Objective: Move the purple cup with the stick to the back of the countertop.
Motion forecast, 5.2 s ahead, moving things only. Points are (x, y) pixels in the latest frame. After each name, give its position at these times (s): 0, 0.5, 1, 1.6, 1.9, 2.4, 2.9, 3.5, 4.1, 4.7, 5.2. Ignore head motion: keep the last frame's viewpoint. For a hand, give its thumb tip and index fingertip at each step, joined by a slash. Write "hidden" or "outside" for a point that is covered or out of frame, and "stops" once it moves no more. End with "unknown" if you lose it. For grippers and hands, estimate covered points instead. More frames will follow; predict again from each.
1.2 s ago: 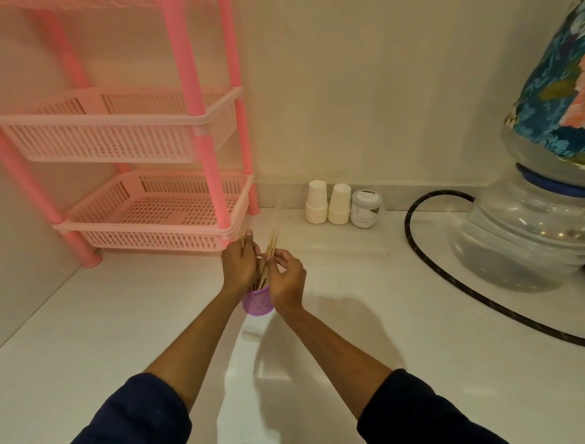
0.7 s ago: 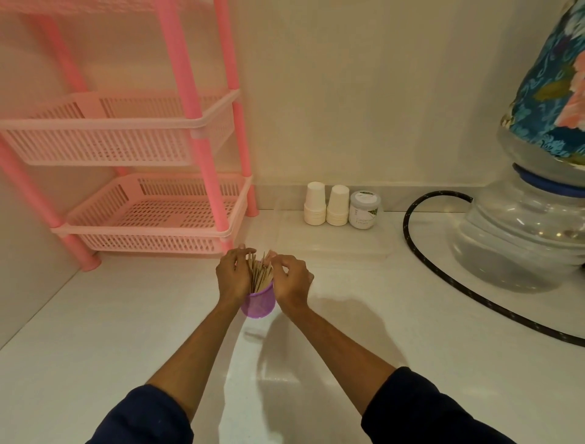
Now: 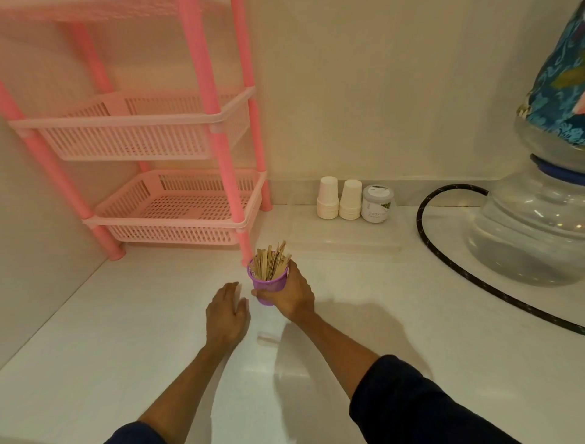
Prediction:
purple mesh cup: (268, 284) (314, 283) (366, 283) (372, 268) (372, 272) (372, 291) (372, 288) (370, 277) (380, 284) (378, 287) (375, 286)
bunch of wooden sticks: (271, 263) (318, 265) (376, 264) (384, 257) (383, 265) (379, 278) (381, 276) (385, 268) (391, 279) (387, 280) (383, 285)
left hand: (242, 299)/(236, 288) (262, 310)/(255, 290) (282, 315)/(275, 293) stops
right hand: (249, 293)/(278, 266) (301, 294)/(325, 269) (350, 292)/(379, 266) (355, 283)/(385, 256) (354, 288)/(388, 263) (354, 301)/(383, 275) (343, 288)/(383, 279) (351, 280)/(380, 262) (360, 293)/(395, 269) (348, 298)/(392, 277) (354, 295)/(388, 272)

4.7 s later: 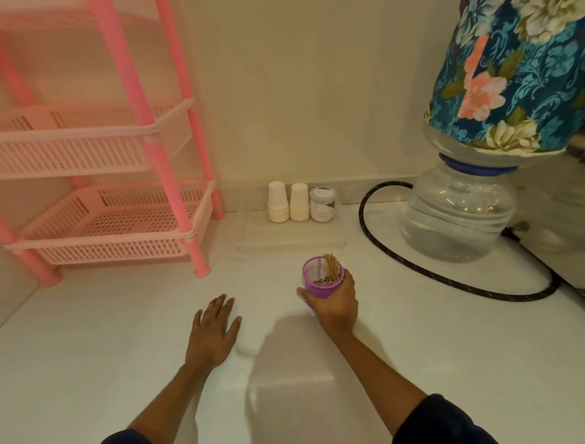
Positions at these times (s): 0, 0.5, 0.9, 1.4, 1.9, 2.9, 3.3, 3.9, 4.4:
purple mesh cup: (323, 278) (320, 278) (318, 283) (321, 279) (298, 247) (268, 213) (257, 218) (255, 207) (254, 203)
bunch of wooden sticks: (330, 271) (327, 276) (328, 276) (329, 276) (313, 236) (278, 204) (264, 208) (261, 198) (260, 194)
left hand: (236, 317)/(231, 299) (236, 317)/(230, 298) (236, 317)/(230, 299) (236, 317)/(231, 299) (238, 303)/(231, 296) (245, 272)/(236, 262) (243, 258)/(224, 241) (243, 254)/(227, 241) (243, 254)/(228, 243)
right hand: (296, 291)/(335, 268) (301, 288)/(331, 263) (304, 297)/(327, 268) (298, 291)/(336, 271) (293, 257)/(312, 237) (260, 219)/(280, 205) (247, 222)/(267, 210) (251, 214)/(269, 202) (251, 213)/(268, 199)

